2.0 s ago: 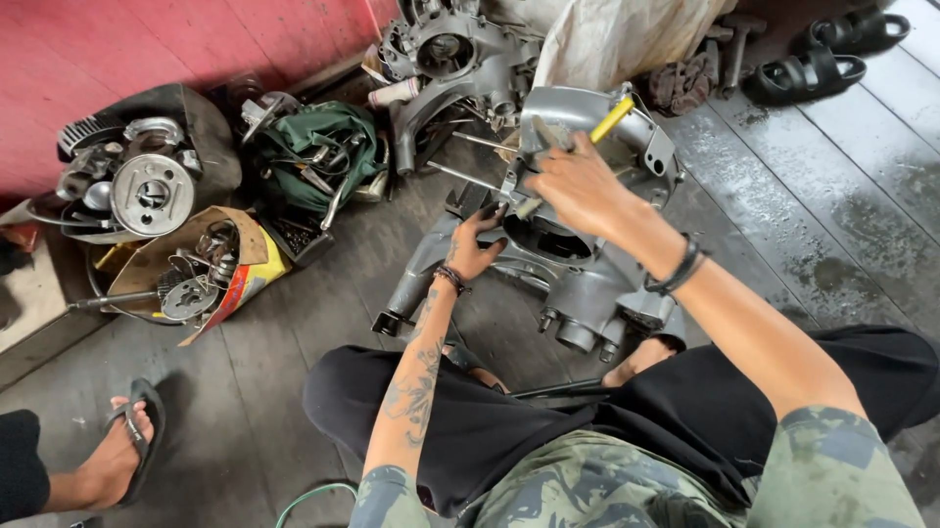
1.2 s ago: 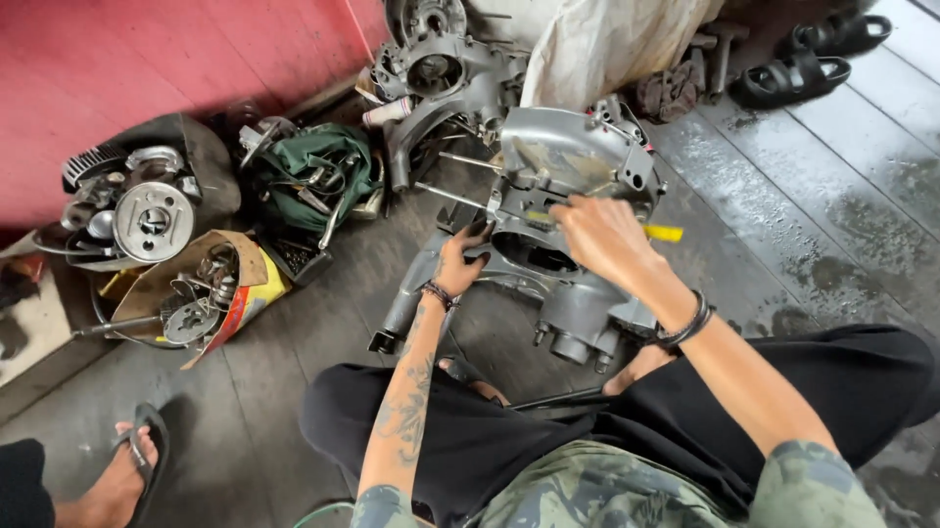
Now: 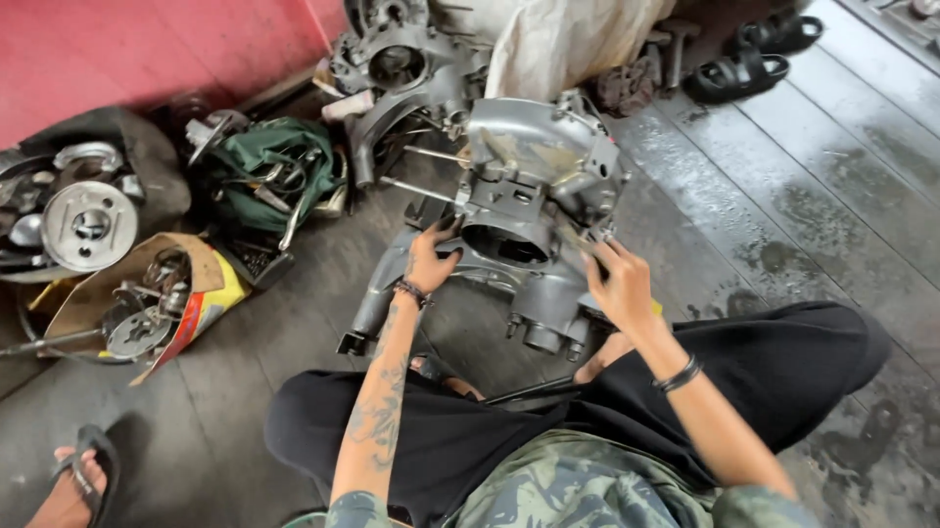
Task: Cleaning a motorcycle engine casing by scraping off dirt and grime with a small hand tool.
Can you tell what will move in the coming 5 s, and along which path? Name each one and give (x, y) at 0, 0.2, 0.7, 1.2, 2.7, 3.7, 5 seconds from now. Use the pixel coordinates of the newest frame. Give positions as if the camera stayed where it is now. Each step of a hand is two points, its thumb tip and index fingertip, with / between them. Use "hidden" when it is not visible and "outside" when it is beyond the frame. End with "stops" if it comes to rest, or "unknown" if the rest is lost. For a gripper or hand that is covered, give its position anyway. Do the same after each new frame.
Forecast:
yellow-handled wire brush: (614, 267) (595, 289) (560, 293) (561, 318) (593, 286) (606, 298) (615, 291)
left hand: (458, 251)/(458, 229) (453, 232)/(448, 216) (533, 219)/(520, 187) (529, 219)/(515, 186) (537, 234)/(528, 178) (534, 240)/(524, 190) (550, 216)/(525, 177)
right hand: (582, 253)/(587, 256) (581, 279)/(585, 278) (554, 273)/(558, 273) (558, 285)/(557, 289) (580, 274)/(582, 272) (593, 287)/(597, 278) (625, 258)/(627, 260)

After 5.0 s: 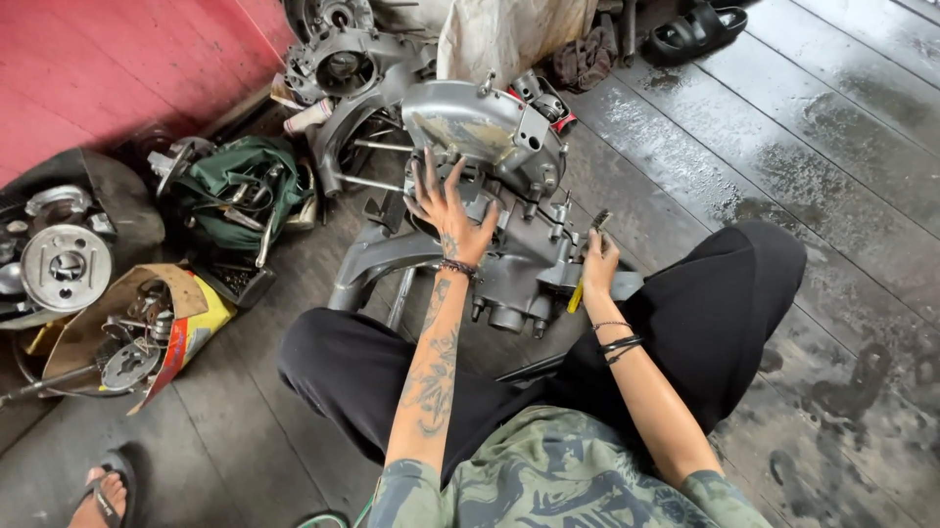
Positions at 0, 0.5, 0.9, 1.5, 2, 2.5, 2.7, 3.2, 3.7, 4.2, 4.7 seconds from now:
yellow-handled wire brush: (587, 264) (581, 272) (573, 235) (571, 263) (604, 280) (529, 295) (544, 307) (581, 307) (592, 293) (576, 272) (548, 285)
silver engine casing with swingarm: (473, 208) (476, 204) (466, 214) (481, 208) (486, 209) stops
left hand: (497, 195)/(464, 159) (496, 192)/(463, 153) (462, 203)/(400, 194) (445, 187)/(403, 178) (462, 243)/(457, 235) (471, 266)/(460, 253) stops
right hand: (591, 230)/(595, 232) (579, 236)/(596, 240) (586, 200)/(586, 205) (588, 235)/(582, 245) (604, 253)/(606, 246) (520, 290)/(524, 300) (534, 308)/(538, 319) (565, 310)/(568, 306) (568, 300)/(575, 290) (559, 274)/(569, 276) (533, 286)/(545, 285)

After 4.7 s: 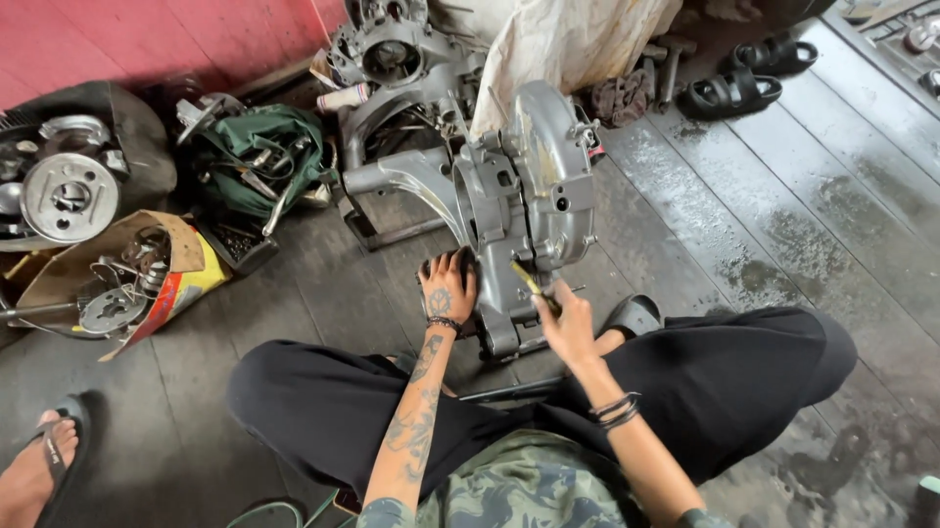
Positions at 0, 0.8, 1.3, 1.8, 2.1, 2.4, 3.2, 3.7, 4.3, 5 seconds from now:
yellow-handled wire brush: (548, 301) (492, 313) (458, 285) (440, 306) (432, 315) (456, 313) (443, 303) (422, 314) (444, 299) (477, 348)
left hand: (471, 266)/(464, 248) (499, 287)/(486, 282) (475, 273)/(472, 269) (463, 304)/(460, 295) (451, 308)/(449, 298) (465, 309)/(470, 292) (450, 296)/(453, 291) (431, 303)/(431, 292) (456, 297)/(454, 297) (484, 330)/(472, 317)
right hand: (534, 299)/(545, 300) (495, 331)/(499, 291) (519, 350)/(528, 320) (542, 346)/(542, 338) (539, 348)/(542, 341) (536, 352)/(539, 346) (524, 360)/(521, 348) (517, 368)/(533, 341) (510, 360)/(521, 354) (514, 370)/(518, 352)

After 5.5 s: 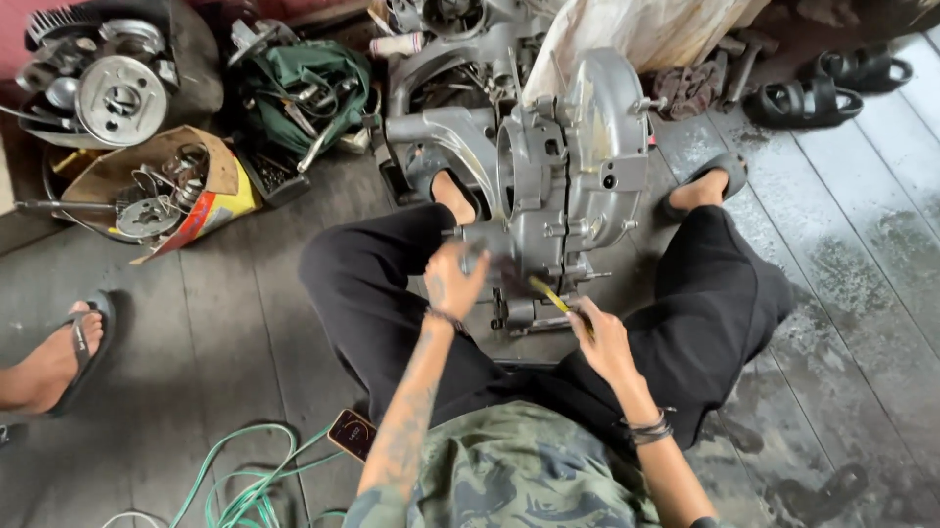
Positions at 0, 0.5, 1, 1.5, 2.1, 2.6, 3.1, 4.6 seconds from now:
yellow-handled wire brush: (573, 315) (599, 291) (561, 302) (579, 309) (591, 285) (576, 307) (606, 294) (602, 285)
left hand: (492, 254)/(479, 249) (480, 242)/(465, 216) (480, 244)/(465, 215) (456, 236)/(440, 209) (463, 239)/(440, 213) (464, 239)/(444, 217) stops
right hand: (567, 315)/(570, 311) (575, 291)/(595, 290) (539, 296)/(543, 283) (556, 308)/(554, 299) (571, 281)/(577, 275) (559, 300)/(565, 297) (569, 291)/(580, 295) (572, 268)/(586, 274)

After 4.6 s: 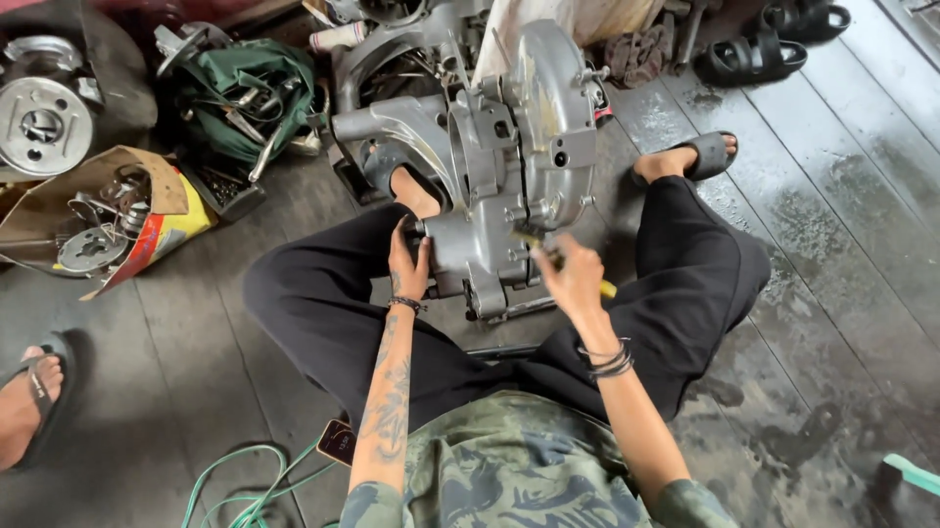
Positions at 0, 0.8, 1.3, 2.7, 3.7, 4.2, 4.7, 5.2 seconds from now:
yellow-handled wire brush: (566, 264) (492, 282) (466, 287) (466, 305) (383, 236) (388, 243) (378, 277) (375, 285)
left hand: (425, 236)/(404, 213) (486, 262)/(465, 236) (469, 249)/(453, 225) (474, 264)/(477, 267) (418, 227)/(425, 223) (424, 237)/(419, 230) (415, 268)/(418, 262) (404, 274)/(402, 277)
right hand: (533, 252)/(548, 256) (493, 317)/(489, 271) (567, 297)/(567, 269) (560, 280)/(574, 249) stops

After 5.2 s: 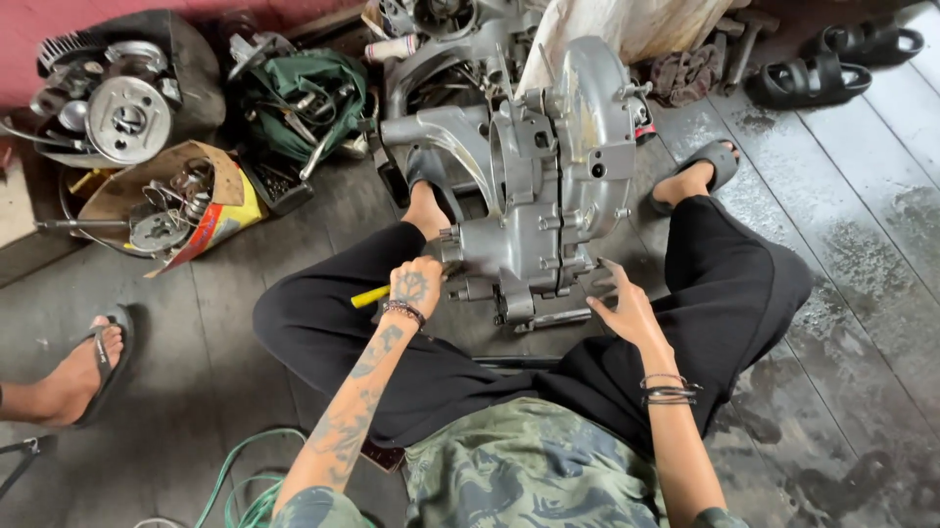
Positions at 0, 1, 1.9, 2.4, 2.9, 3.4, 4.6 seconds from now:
yellow-handled wire brush: (407, 285) (392, 255) (408, 281) (420, 308) (421, 309) (395, 288) (390, 301)
left hand: (435, 276)/(433, 279) (423, 252)/(416, 249) (428, 273)/(418, 271) (446, 293)/(442, 302) (445, 295)/(436, 301) (430, 282)/(423, 270) (421, 295)/(423, 294)

